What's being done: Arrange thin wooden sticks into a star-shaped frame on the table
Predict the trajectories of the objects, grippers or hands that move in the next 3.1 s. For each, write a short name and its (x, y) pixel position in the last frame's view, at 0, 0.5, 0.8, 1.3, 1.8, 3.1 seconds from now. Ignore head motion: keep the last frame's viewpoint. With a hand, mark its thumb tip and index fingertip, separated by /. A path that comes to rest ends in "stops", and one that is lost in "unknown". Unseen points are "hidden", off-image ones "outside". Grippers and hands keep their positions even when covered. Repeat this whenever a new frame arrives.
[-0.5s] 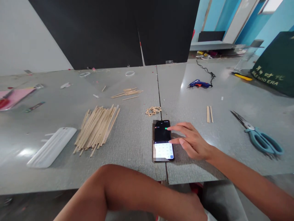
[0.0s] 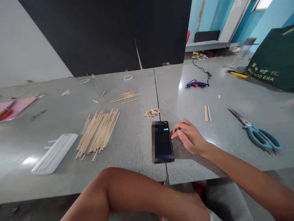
single short wooden stick: hidden hidden (186, 107) (183, 113) (217, 103) (189, 125)
bunch of thin wooden sticks: (126, 97) (126, 97) (126, 97) (126, 97) (126, 97) (133, 94)
left hand: outside (251, 206)/(252, 197) (185, 102)/(182, 114) (188, 103)/(180, 122) (159, 74)/(157, 95) (128, 102)/(129, 94)
right hand: (179, 131)/(172, 139) (190, 110)/(179, 125) (192, 109)/(182, 111) (188, 109)/(185, 113) (217, 90)/(216, 99) (189, 110)/(185, 113)

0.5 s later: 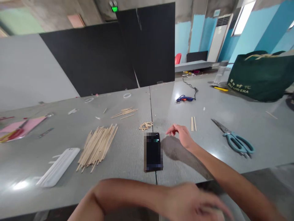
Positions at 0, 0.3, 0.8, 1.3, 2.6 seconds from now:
single short wooden stick: hidden (170, 120) (168, 125) (197, 115) (178, 135)
bunch of thin wooden sticks: (125, 113) (125, 113) (125, 113) (125, 113) (130, 110)
left hand: (217, 199)/(222, 193) (170, 116)/(168, 125) (171, 117)/(168, 133) (144, 98)/(144, 112) (126, 116)/(128, 110)
right hand: (174, 122)/(167, 135) (173, 121)/(168, 123) (171, 121)/(172, 125) (195, 105)/(196, 112) (177, 121)/(175, 124)

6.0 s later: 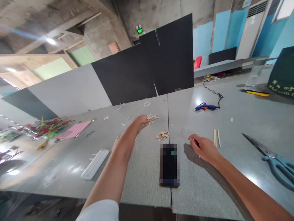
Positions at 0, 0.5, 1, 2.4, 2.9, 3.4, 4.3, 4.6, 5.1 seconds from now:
bunch of thin wooden sticks: (151, 119) (147, 120) hidden (147, 120) hidden hidden (151, 122) (151, 123) (163, 115)
left hand: (149, 121)/(147, 120) (145, 123)/(142, 124) unknown

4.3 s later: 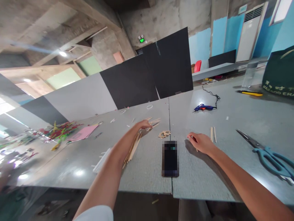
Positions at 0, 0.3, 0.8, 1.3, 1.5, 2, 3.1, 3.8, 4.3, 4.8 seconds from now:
bunch of thin wooden sticks: (153, 123) (154, 124) (164, 116) (189, 126) (159, 123) (157, 127) (151, 123) (147, 121) (143, 119) (147, 119)
left hand: (151, 129)/(149, 127) (152, 130)/(150, 128) (163, 122)/(161, 125) (189, 134)/(185, 137) (163, 127)/(165, 131) (156, 133)/(157, 136) (150, 125)/(150, 124) unknown
right hand: (189, 137)/(188, 139) (189, 137)/(188, 139) (187, 134)/(185, 136) (193, 124)/(193, 129) (217, 123)/(217, 129) (221, 130)/(221, 132) (214, 127)/(215, 131) (211, 129)/(213, 133) (210, 130)/(211, 133) (209, 130)/(210, 134)

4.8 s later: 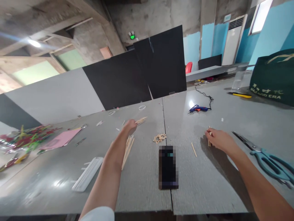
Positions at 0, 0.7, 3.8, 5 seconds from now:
bunch of thin wooden sticks: (140, 121) (145, 120) hidden (143, 115)

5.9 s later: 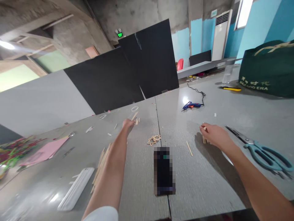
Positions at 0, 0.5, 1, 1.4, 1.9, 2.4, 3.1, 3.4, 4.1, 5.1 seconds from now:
bunch of thin wooden sticks: (134, 117) (134, 117) (133, 123) (133, 131) (125, 140) (128, 139) (128, 137) (130, 137) (129, 137) (131, 136)
small bundle of short wooden sticks: (205, 138) (205, 138) (205, 138) (205, 138) (205, 138) (204, 135) (203, 132) (202, 130) (210, 127) (216, 126)
right hand: (201, 128)/(202, 131) (201, 128)/(201, 131) (204, 121)/(202, 122) (226, 114)/(217, 116) (219, 116)/(212, 117) (203, 132)/(209, 129) (203, 132)/(206, 131) (200, 128)/(202, 130) (201, 116)/(209, 125) (209, 112)/(208, 125)

